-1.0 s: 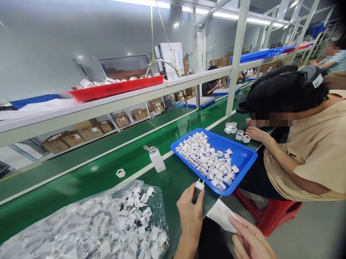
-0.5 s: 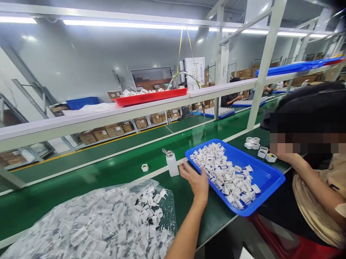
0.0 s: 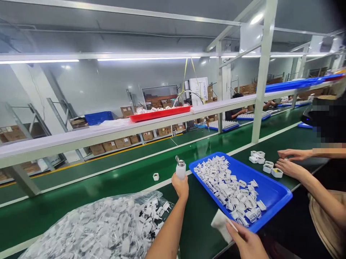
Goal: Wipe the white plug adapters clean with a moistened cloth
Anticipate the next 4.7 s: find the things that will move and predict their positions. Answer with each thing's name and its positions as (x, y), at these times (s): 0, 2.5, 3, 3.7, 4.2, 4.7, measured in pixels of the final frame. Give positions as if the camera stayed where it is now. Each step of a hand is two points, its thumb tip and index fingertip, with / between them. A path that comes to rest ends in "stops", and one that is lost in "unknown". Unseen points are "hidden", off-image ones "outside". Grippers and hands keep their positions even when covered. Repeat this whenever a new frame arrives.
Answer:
white cleaning cloth: (222, 224) hidden hidden outside outside (210, 247)
white plug adapter: hidden hidden hidden (185, 231) (213, 249) (206, 249)
left hand: (183, 172)/(179, 171) (182, 175)/(181, 173) (179, 186)/(178, 186) (185, 236)/(187, 235) (208, 243)/(209, 232) (202, 254)/(213, 251)

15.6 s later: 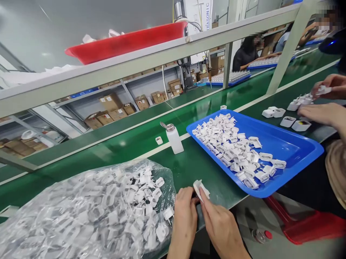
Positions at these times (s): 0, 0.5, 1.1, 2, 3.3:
white cleaning cloth: (201, 190) (206, 192) (203, 191) (195, 179) (230, 194)
white plug adapter: (195, 196) (199, 192) (197, 191) (199, 186) (211, 197)
left hand: (192, 197)/(199, 200) (193, 195)/(200, 191) (198, 197)/(195, 182) (194, 191)/(203, 185) (203, 192)/(200, 189)
right hand: (204, 202)/(199, 186) (208, 210)/(206, 191) (213, 203)/(205, 189) (202, 180)/(192, 176) (237, 204)/(228, 192)

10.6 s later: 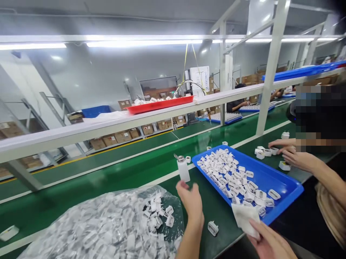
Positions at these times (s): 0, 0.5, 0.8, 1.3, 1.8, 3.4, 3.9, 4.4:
white cleaning cloth: (247, 219) (222, 188) (214, 178) (218, 182) hidden (224, 219) hidden hidden
white dispenser bottle with metal cap: (183, 170) (188, 164) (197, 162) (198, 164) (195, 165) (180, 168) (183, 168) (186, 168)
left hand: (195, 186)/(185, 182) (190, 167)/(188, 161) (197, 168)/(202, 156) (192, 169)/(204, 157) (189, 170)/(203, 158) (185, 163)/(181, 162) unknown
right hand: (247, 215)/(242, 210) (222, 182)/(220, 182) (216, 168)/(213, 169) (220, 169)/(216, 170) unknown

